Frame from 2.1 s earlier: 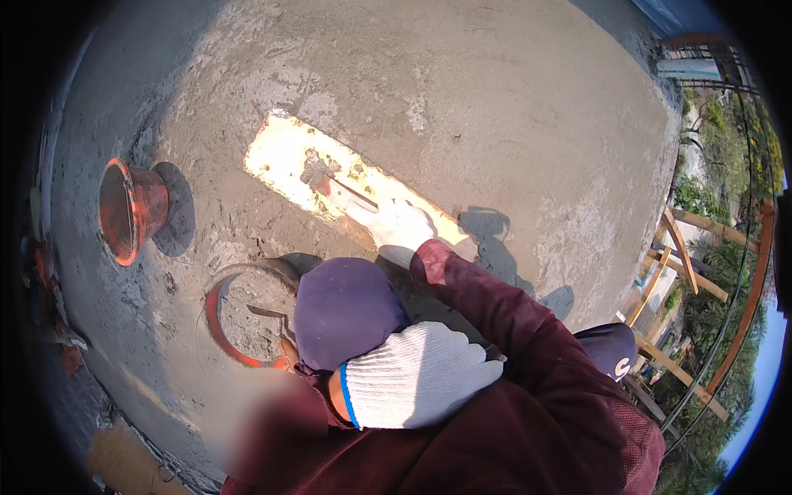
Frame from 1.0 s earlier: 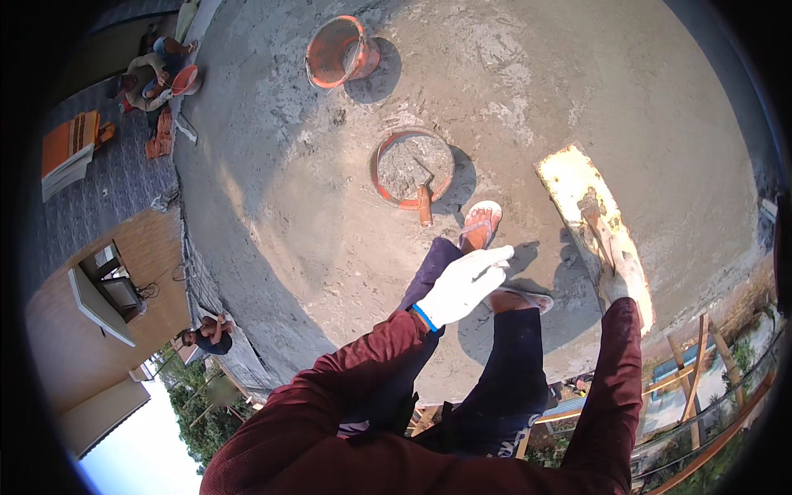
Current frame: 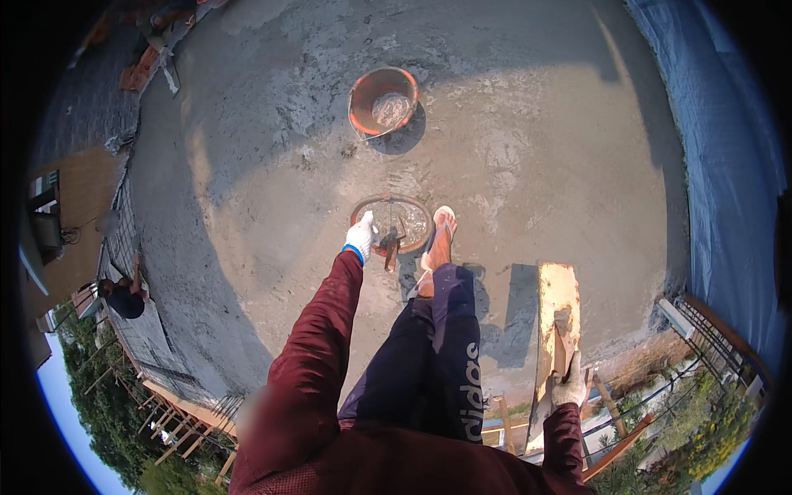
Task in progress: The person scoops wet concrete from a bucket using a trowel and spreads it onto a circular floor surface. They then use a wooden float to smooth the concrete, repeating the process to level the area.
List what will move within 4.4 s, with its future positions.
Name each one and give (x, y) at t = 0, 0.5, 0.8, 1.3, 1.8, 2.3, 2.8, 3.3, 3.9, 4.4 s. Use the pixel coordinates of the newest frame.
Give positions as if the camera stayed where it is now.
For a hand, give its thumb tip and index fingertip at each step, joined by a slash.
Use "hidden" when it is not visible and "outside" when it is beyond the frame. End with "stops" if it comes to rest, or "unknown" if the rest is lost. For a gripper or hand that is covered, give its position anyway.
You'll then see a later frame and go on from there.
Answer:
long wooden float: (557, 350) (509, 275) (503, 263) (488, 242) (461, 227) stops
orange bucket of wet concrete: (391, 225) (360, 179) stops
nearly empty orange bucket: (384, 103) (384, 103) (384, 103) (384, 103) (386, 94) (224, 214) (238, 241) stops
steel trowel with wooden handle: (392, 241) (392, 241) (392, 241) (392, 241) (394, 219) (396, 198) (404, 183) (407, 193) (409, 210) (424, 187)
left hand: (369, 209)/(374, 226) (327, 186)/(330, 204) (318, 185)/(321, 199) (313, 129)/(316, 133) (366, 103)/(366, 111) (227, 234)/(234, 228) (268, 241)/(271, 247) (332, 219)/(320, 210) (297, 208)/(296, 208) (303, 184)/(293, 170)
right hand: (554, 377)/(580, 352) (503, 301)/(518, 297) (489, 285)/(504, 290) (481, 257)/(498, 256) (393, 286)/(401, 270) (380, 227)/(397, 208) (386, 201)/(399, 190) (400, 198)/(407, 189) (398, 219)/(403, 210) (428, 185)/(433, 181)

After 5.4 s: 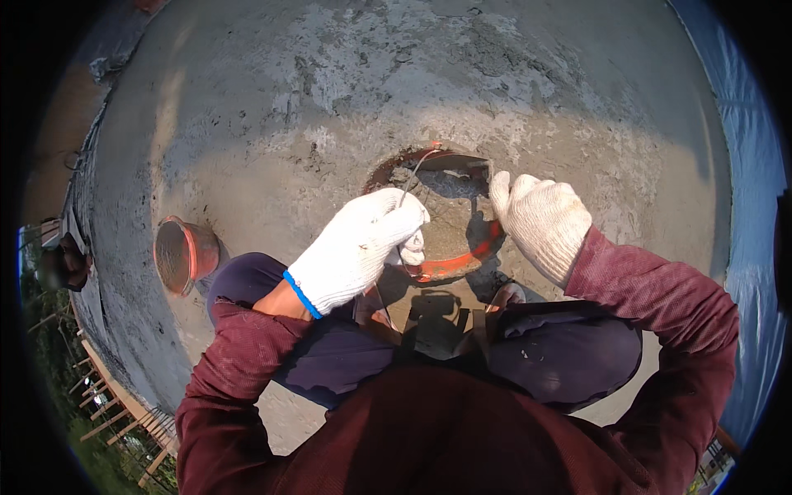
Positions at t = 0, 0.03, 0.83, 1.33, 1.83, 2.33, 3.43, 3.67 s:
orange bucket of wet concrete: (436, 213) (433, 214) (336, 191) (253, 170) (264, 173) stops
steel trowel with wooden handle: (476, 177) (475, 177) (410, 202) (390, 42) (430, 67) (410, 173) (371, 60) (358, 114)
left hand: (413, 203)/(418, 224) (420, 208)/(426, 226) (215, 153)/(269, 161) (177, 186)/(192, 184) (193, 234)/(192, 233) (192, 222)/(218, 220) (192, 220)/(189, 221) (193, 232)/(197, 237)
right hand: (526, 202)/(515, 176) (523, 213)/(514, 189) (483, 249)/(458, 216) (461, 80)/(444, 63) (459, 82)/(468, 76) (447, 190)/(452, 179) (377, 71)/(383, 87) (386, 117)/(393, 112)

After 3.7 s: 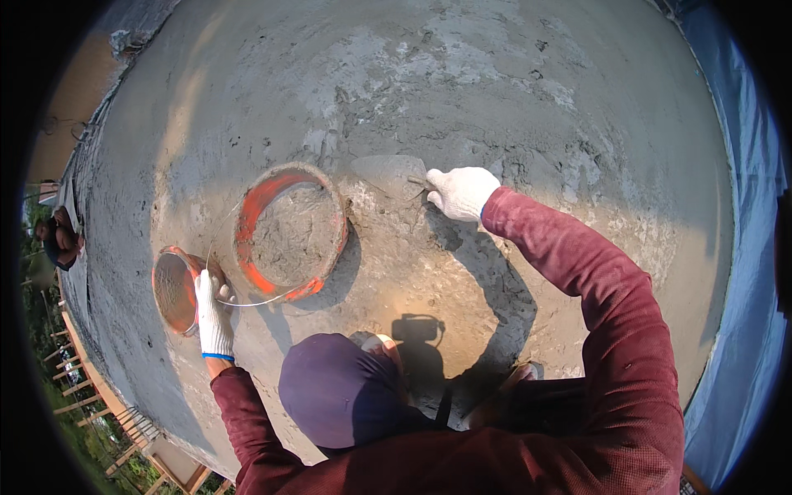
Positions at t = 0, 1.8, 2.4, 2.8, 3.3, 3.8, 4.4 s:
steel trowel with wooden handle: (402, 177) (557, 170) (528, 223) (636, 244) (493, 244) (359, 180) (323, 236)
left hand: (201, 277)/(202, 275) (207, 238)/(183, 196) (481, 417)/(498, 370) (499, 409)/(505, 366) (489, 443)/(491, 424) (471, 427)/(476, 403) (469, 432)/(480, 410)
right hand: (433, 188)/(439, 181) (573, 200)/(579, 197) (541, 251)/(538, 256) (632, 263)/(630, 266) (537, 273)/(541, 262) (477, 212)/(455, 174) (353, 245)/(342, 236)

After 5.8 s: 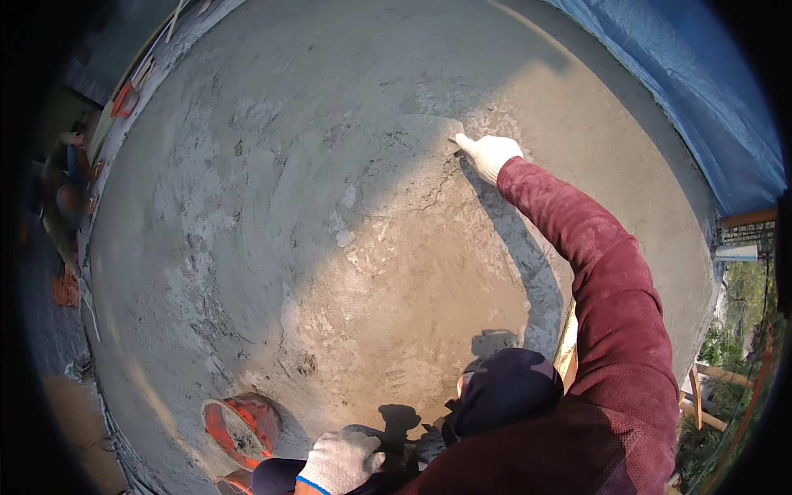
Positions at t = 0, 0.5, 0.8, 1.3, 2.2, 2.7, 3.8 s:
long wooden float: (567, 346) (567, 346) (567, 346) (567, 346) (567, 385) (567, 405) (511, 190)
steel trowel with wooden handle: (436, 134) (441, 185) (502, 110) (418, 196) (230, 464) (241, 439) (241, 439)
left hand: (382, 458)/(374, 446) (364, 447)/(358, 440) (360, 441)/(355, 435) (370, 436)/(366, 420) outside/(423, 470) (399, 493)/(393, 472) (491, 425)/(491, 396)
right hand: (475, 157)/(460, 144) (489, 202)/(474, 181) (504, 133)/(503, 123) (463, 216)/(448, 198) (251, 451)/(243, 445) (546, 317)/(566, 285) (524, 199)/(528, 164)

